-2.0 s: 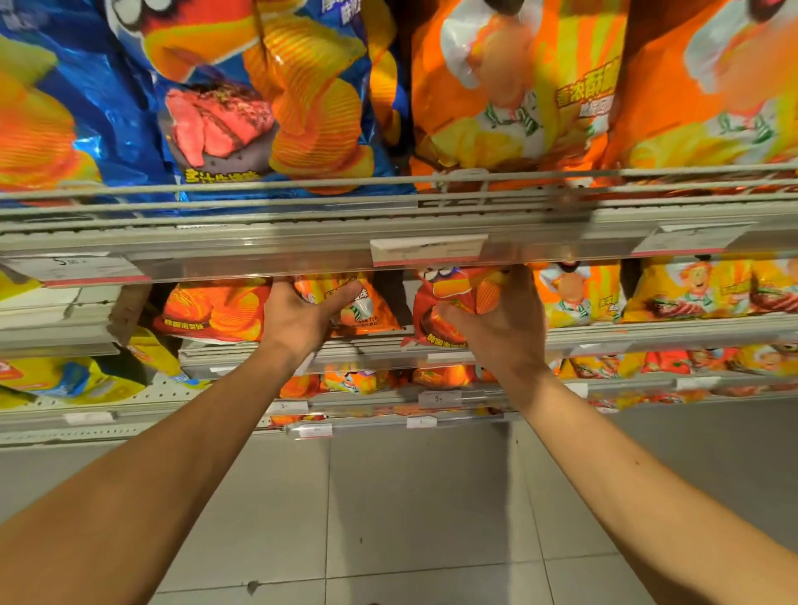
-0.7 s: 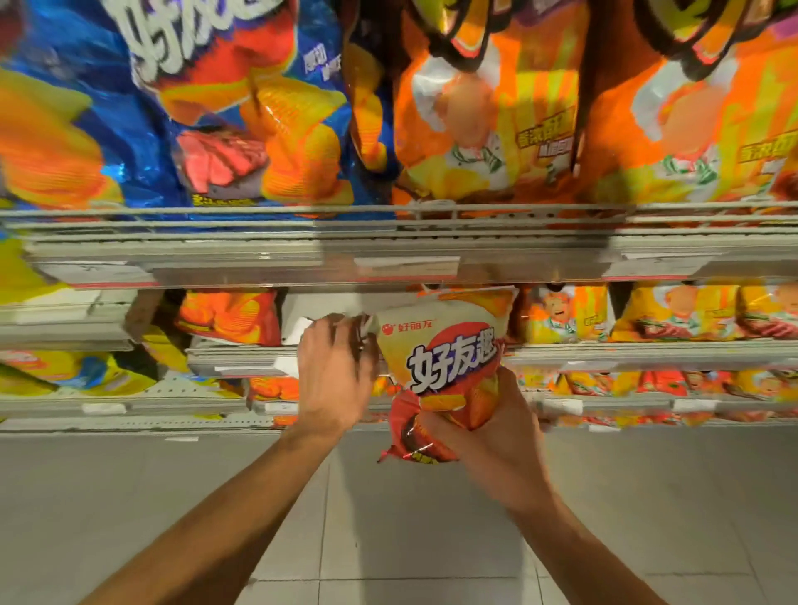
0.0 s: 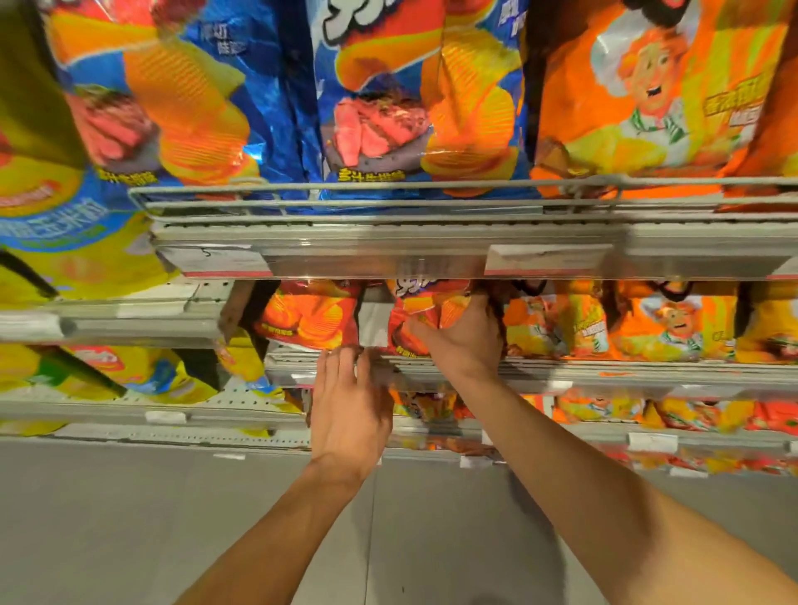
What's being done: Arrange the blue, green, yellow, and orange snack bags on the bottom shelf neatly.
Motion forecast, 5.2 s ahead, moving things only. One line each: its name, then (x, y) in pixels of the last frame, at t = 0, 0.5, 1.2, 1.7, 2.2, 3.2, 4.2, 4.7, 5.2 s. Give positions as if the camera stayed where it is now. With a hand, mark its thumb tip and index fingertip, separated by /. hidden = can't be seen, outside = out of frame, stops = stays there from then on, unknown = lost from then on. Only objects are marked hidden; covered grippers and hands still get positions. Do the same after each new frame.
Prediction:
red ridged chips bag: (428, 314) (427, 289) (423, 282) stops
orange chef potato snack bag: (424, 404) (424, 404) (424, 404) (424, 404) (427, 391) (516, 392) stops
red ridged chips bag: (522, 408) (522, 408) (522, 408) (522, 408) (510, 395) (632, 465) (437, 412) (421, 385) (426, 388)
left hand: (382, 393)/(367, 356) (385, 380)/(370, 359) (438, 433)/(423, 420) (461, 434)/(412, 417) (454, 414)/(397, 373) (546, 410)/(482, 381) (398, 461)/(391, 425) (412, 448)/(394, 422) (432, 450)/(418, 434)
right hand: (407, 316)/(467, 298) (399, 327)/(465, 301) (517, 455)/(531, 412) (524, 432)/(556, 397) (489, 408)/(526, 396) (586, 487)/(623, 466) (432, 435)/(465, 401) (411, 400)/(450, 378) (426, 418)/(462, 381)

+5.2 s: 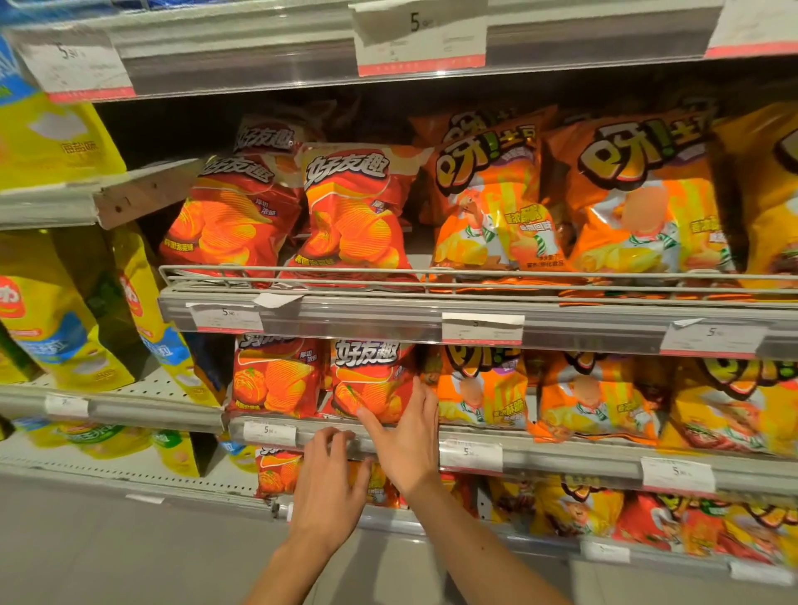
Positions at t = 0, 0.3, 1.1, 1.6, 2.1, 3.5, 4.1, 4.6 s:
orange chef potato snack bag: (596, 399) (596, 399) (590, 391) (596, 392) (636, 387) (744, 409) stops
yellow chef potato snack bag: (733, 405) (733, 405) (734, 407) (731, 406) (764, 420) (681, 458) (600, 392) (627, 396)
left hand: (368, 460)/(353, 440) (435, 458)/(435, 451) (636, 403)/(555, 372) (633, 403)/(565, 364) (677, 406)/(598, 353) (571, 472)/(542, 445) (555, 506)/(536, 444) (608, 492)/(578, 444)
right hand: (359, 404)/(415, 374) (488, 448)/(491, 437) (716, 423)/(793, 388) (726, 411)/(774, 380) (770, 446)/outside (676, 483)/(704, 437) (572, 389)/(617, 389) (594, 411)/(645, 380)

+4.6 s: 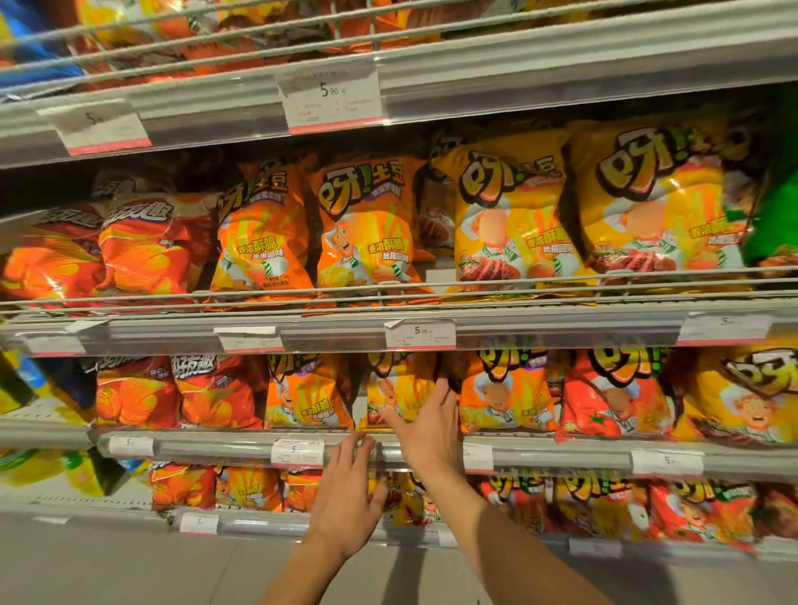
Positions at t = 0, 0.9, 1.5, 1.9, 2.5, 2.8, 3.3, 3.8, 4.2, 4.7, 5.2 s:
yellow chef potato snack bag: (401, 389) (424, 395) stops
red tomato potato snack bag: (617, 393) (617, 393) (625, 387) (641, 385) (678, 383) (697, 382) (751, 375) (780, 380) (775, 387) stops
yellow chef potato snack bag: (744, 393) (744, 393) (759, 391) (790, 390) outside outside outside outside outside (638, 411) (617, 390)
left hand: (387, 474)/(375, 434) (666, 440)/(596, 398) (650, 399)/(576, 371) (661, 393)/(602, 383) (709, 399)/(636, 373) (729, 418)/(657, 370) (790, 404)/(719, 378) outside/(736, 386) (677, 424)/(654, 404) (577, 477)/(563, 423) (582, 480)/(559, 428)
right hand: (383, 404)/(440, 375) (797, 485)/outside (741, 399)/(776, 359) (769, 396)/outside outside outside outside outside outside (622, 414)/(635, 400) (611, 394)/(652, 371)

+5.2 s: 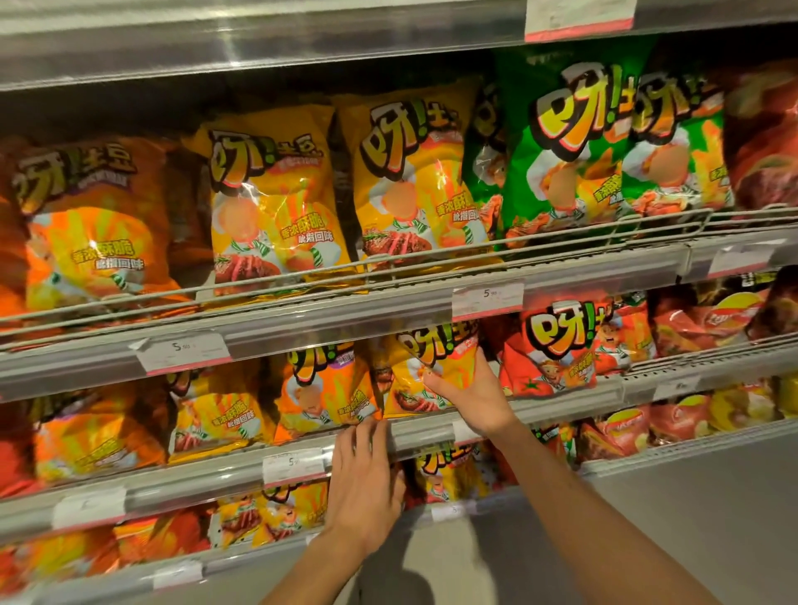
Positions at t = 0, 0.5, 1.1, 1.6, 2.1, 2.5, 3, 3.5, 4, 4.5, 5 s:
red tomato potato snack bag: hidden (377, 485) (377, 485) (372, 480) (374, 477) (436, 465) (462, 461) stops
yellow chef potato snack bag: (451, 472) (451, 472) (451, 472) (445, 467) (454, 463) (522, 515) (545, 549) (496, 557) (383, 482) (382, 468) (386, 469)
left hand: (402, 463)/(383, 415) (378, 493)/(365, 455) (351, 567)/(342, 548) (394, 500)/(360, 480) (387, 491)/(357, 479) (449, 484)/(419, 462) (479, 476)/(455, 459) (453, 495)/(424, 469) (327, 598)/(319, 542) (333, 571)/(326, 520) (249, 566)/(241, 545)
right hand: (421, 373)/(469, 342) (455, 431)/(481, 392) (457, 530)/(471, 515) (430, 484)/(448, 458) (431, 486)/(463, 465) (493, 552)/(530, 518) (516, 588)/(552, 550) (469, 602)/(503, 552) (361, 517)/(391, 486) (362, 499)/(386, 478) (361, 526)/(393, 503)

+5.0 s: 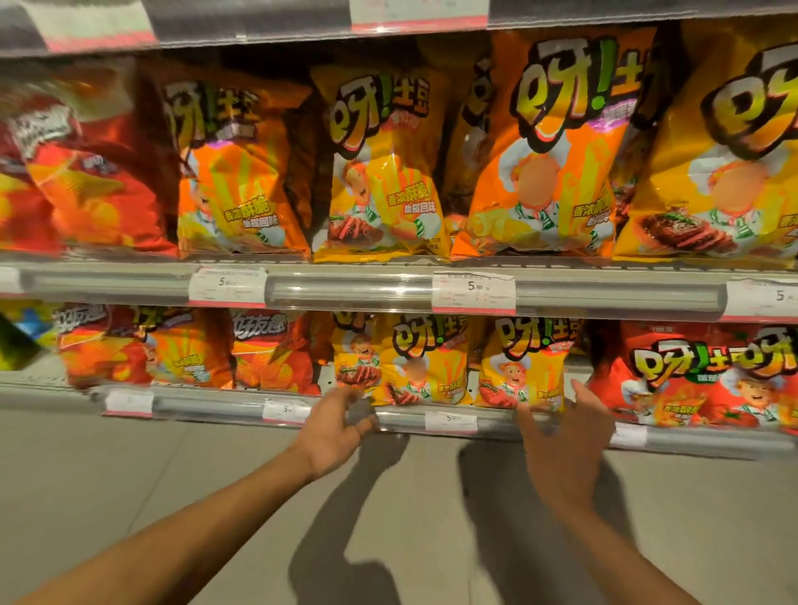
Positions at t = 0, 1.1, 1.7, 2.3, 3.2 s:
orange chef potato snack bag: (185, 347) (170, 338) (164, 341) outside (178, 369)
red ridged chips bag: (272, 353) (272, 344) (260, 343) (163, 338) (125, 342)
left hand: (374, 414)/(364, 392) (209, 356)/(148, 335) (198, 342)/(142, 330) (59, 466)/(5, 444) (224, 397)/(169, 369)
right hand: (510, 410)/(555, 396) (248, 369)/(297, 346) (251, 365)/(292, 343) (160, 361)/(212, 339) (272, 396)/(297, 383)

